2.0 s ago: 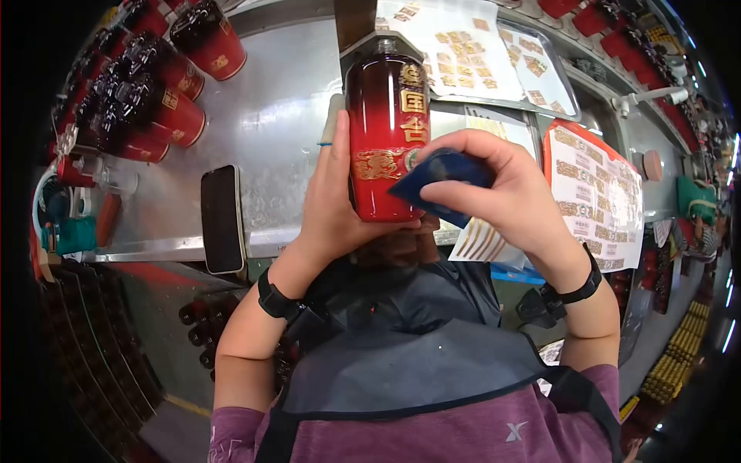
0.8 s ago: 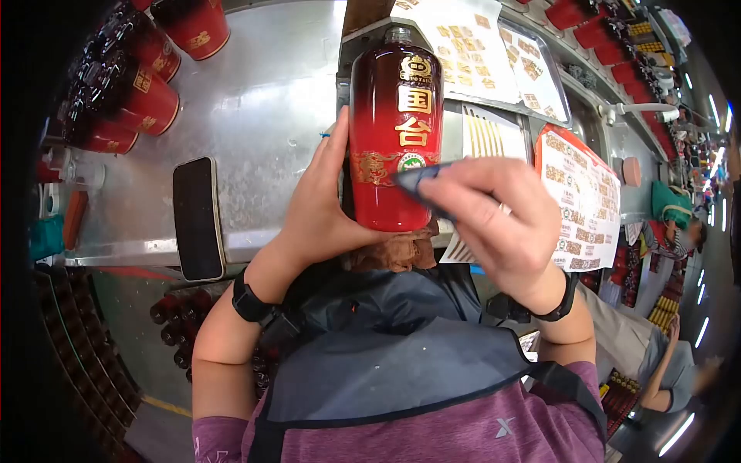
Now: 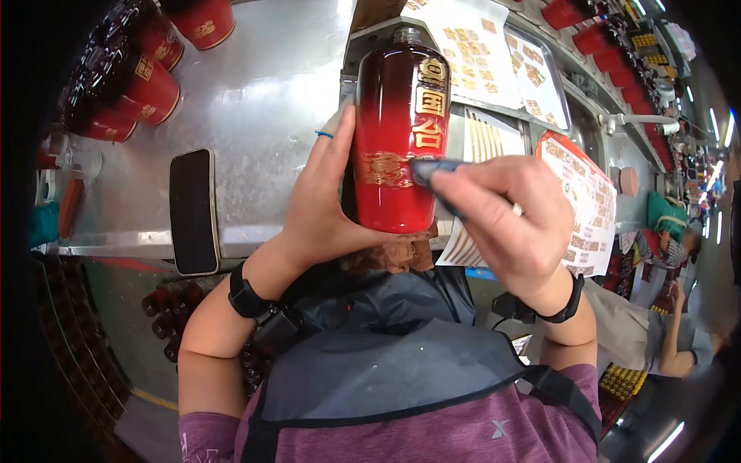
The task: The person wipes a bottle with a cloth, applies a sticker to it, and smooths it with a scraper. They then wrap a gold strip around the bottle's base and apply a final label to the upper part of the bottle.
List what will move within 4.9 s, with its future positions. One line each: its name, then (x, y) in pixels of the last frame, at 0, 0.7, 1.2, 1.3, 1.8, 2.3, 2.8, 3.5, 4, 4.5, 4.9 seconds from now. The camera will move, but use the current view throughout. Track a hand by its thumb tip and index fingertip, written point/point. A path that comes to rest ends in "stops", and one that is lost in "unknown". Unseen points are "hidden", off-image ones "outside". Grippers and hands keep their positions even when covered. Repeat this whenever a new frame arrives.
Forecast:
red and black bottle: (401, 133) (398, 135) (404, 136) (405, 135) (401, 133) (401, 133) (403, 129) (396, 131) (384, 127) (412, 140) (424, 143)
blue scraper: (437, 177) (427, 197) (492, 135) (501, 146) (417, 197) (408, 189) (494, 266) (546, 228) (581, 258) (576, 295) (580, 309)
left hand: (399, 226)/(350, 103) (401, 218)/(372, 119) (397, 229)/(357, 113) (395, 226)/(354, 112) (404, 229)/(358, 105) (406, 219)/(357, 98) (397, 223)/(408, 182) (374, 219)/(358, 141) (344, 236)/(325, 177) (374, 240)/(352, 184) (390, 240)/(370, 188)
right hand: (468, 219)/(449, 179) (424, 205)/(409, 180) (480, 145)/(488, 116) (492, 155)/(503, 126) (458, 237)/(434, 194) (439, 232)/(420, 196) (485, 280)/(494, 251) (563, 217)/(555, 179) (596, 251)/(590, 239) (593, 282)/(584, 279) (600, 289)/(584, 296)

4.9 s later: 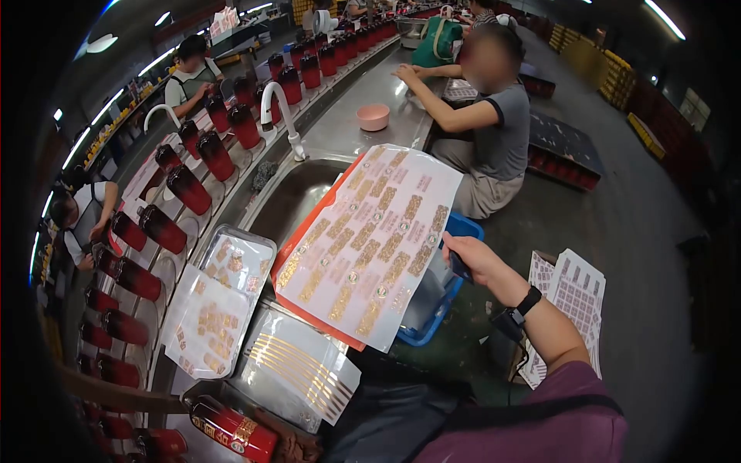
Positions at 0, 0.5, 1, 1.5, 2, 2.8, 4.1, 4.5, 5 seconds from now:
blue scraper: (460, 264) (459, 266) (457, 266) (457, 188) (447, 178) (356, 177) (282, 422) (291, 452) (293, 450)
clear sticker with gold text: hidden hidden hidden hidden hidden (354, 198) (261, 426) (257, 444) (263, 442)
left hand: outside/(246, 455) outside/(245, 456) (261, 454)/(243, 445) outside/(243, 454) outside/(242, 459) outside/(246, 457) (279, 445)/(228, 441) (281, 451)/(222, 443) (259, 448)/(229, 433)
right hand: (444, 231)/(446, 256) (440, 234)/(450, 263) (435, 240)/(441, 265) (436, 173)/(444, 167) (424, 181)/(434, 169) (326, 183)/(330, 180) (264, 421)/(260, 418) (261, 443)/(255, 435) (263, 439)/(264, 434)

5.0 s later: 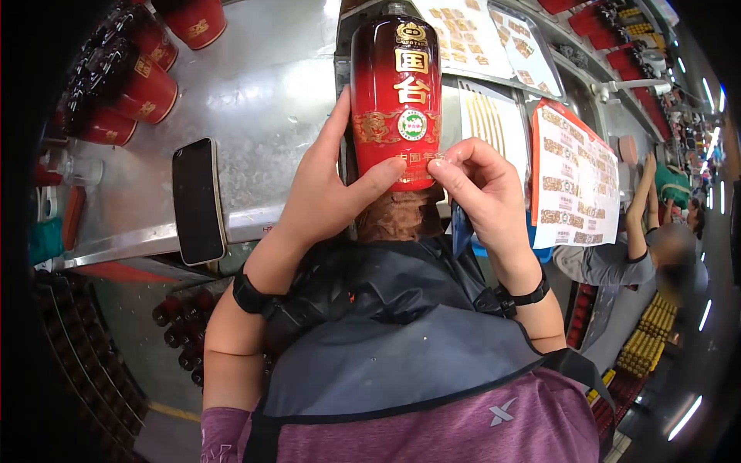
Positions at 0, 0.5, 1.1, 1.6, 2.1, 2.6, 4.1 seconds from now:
left hand: (399, 165)/(350, 92) (390, 162)/(350, 93) (390, 164)/(350, 95) (376, 150)/(349, 95) unknown
right hand: (433, 167)/(441, 166) (428, 167)/(438, 170) (427, 162)/(438, 165) (426, 163)/(437, 166) (425, 164)/(438, 165) (425, 164)/(438, 165) (433, 162)/(438, 132)

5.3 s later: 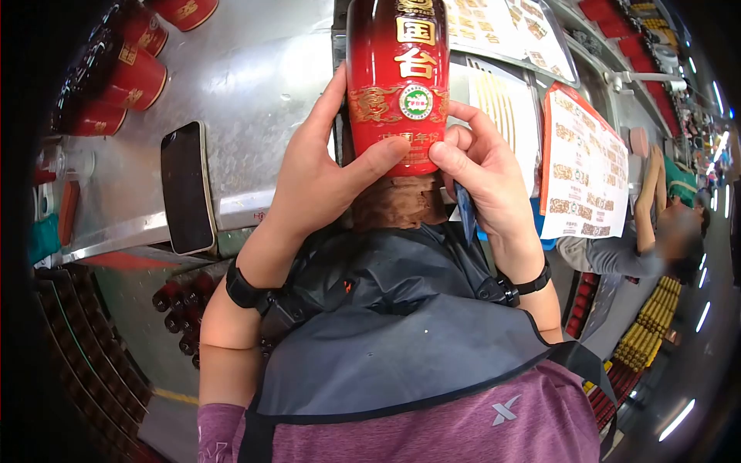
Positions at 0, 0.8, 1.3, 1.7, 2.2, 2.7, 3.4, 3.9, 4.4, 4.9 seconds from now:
red and black bottle: (398, 79) (394, 76) (393, 77) (395, 76) (398, 75) (398, 75) (396, 79) (386, 81) stops
blue scraper: (465, 211) (468, 211) (468, 211) (466, 206) (472, 194) (492, 150) (475, 130) (444, 142) (506, 135) (454, 133)
left hand: (405, 146)/(351, 68) (413, 153)/(364, 64) (403, 152)/(355, 67) (409, 148)/(359, 64) (403, 140)/(357, 67) (401, 165)/(342, 66) (392, 172)/(342, 61) (404, 176)/(341, 62) (393, 149)/(343, 60) (404, 186)/(342, 63)
right hand: (431, 150)/(433, 110) (431, 144)/(430, 108) (430, 148)/(429, 109) (431, 147)/(430, 109) (445, 126)/(433, 103) (506, 97)/(467, 101) (471, 137)/(473, 100) (439, 160)/(424, 119) (503, 140)/(508, 98) (449, 146)/(441, 100)

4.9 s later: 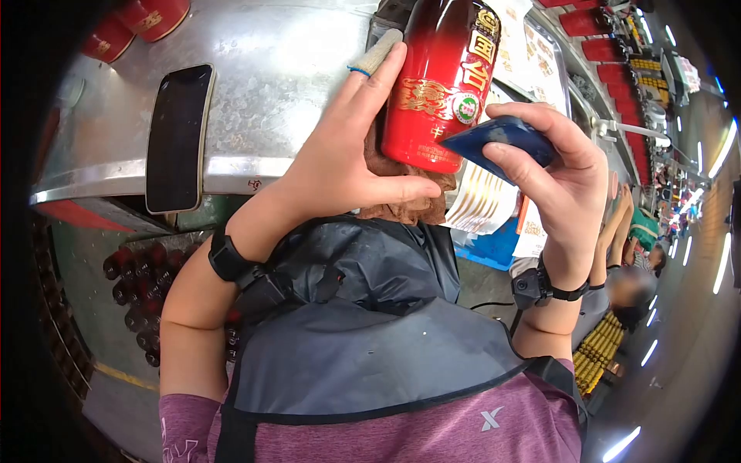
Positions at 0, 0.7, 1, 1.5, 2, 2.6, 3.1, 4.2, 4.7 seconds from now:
blue scraper: (500, 144) (453, 164) (452, 161) (483, 159) (504, 153) (507, 144) (526, 138) (504, 160) (476, 183)
left hand: (430, 182)/(409, 49) (424, 177)/(411, 43) (418, 174)/(411, 44) (419, 177)/(409, 45) (421, 178)/(405, 47) (419, 178)/(403, 51) (419, 175)/(404, 51) stops
right hand: (492, 153)/(496, 112) (477, 209)/(462, 168) (473, 207)/(462, 174) (504, 185)/(506, 154) (503, 154)/(518, 137) (504, 151)/(505, 122) (521, 142)/(528, 119) (499, 168)/(505, 146) (495, 197)/(486, 169)

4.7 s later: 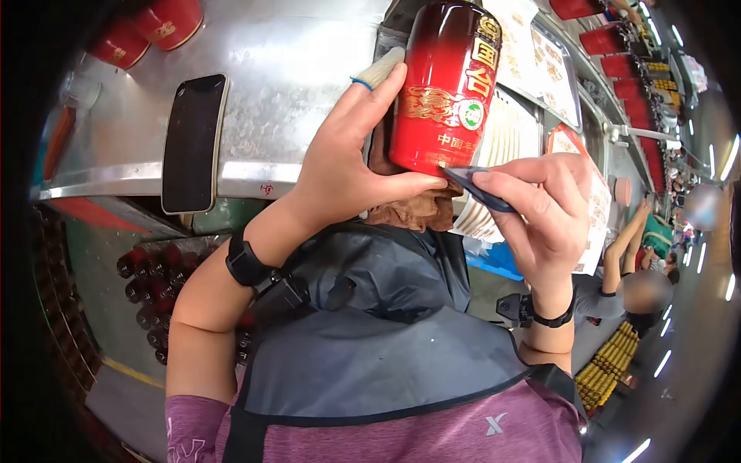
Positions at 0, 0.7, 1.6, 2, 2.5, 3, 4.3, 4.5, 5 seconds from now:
blue scraper: (478, 188) (526, 175) (462, 152) (463, 154) (509, 171) (533, 192) (500, 289) (538, 283) (611, 305)
thin gold strip: hidden hidden hidden hidden hidden hidden (515, 235) (548, 222) (580, 298)
left hand: (424, 176)/(410, 61) (426, 150)/(403, 55) (424, 180)/(410, 51) (421, 177)/(410, 50) (432, 185)/(409, 55) (418, 195)/(465, 182) (418, 173)/(450, 106) (445, 180)/(483, 130) (594, 285)/(584, 233)
right hand: (498, 202)/(486, 173) (512, 186)/(529, 160) (468, 217)/(451, 173) (473, 217)/(457, 169) (509, 167)/(517, 147) (540, 184)/(543, 169) (507, 251)/(493, 262) (551, 241)/(548, 247) (591, 314)/(582, 317)

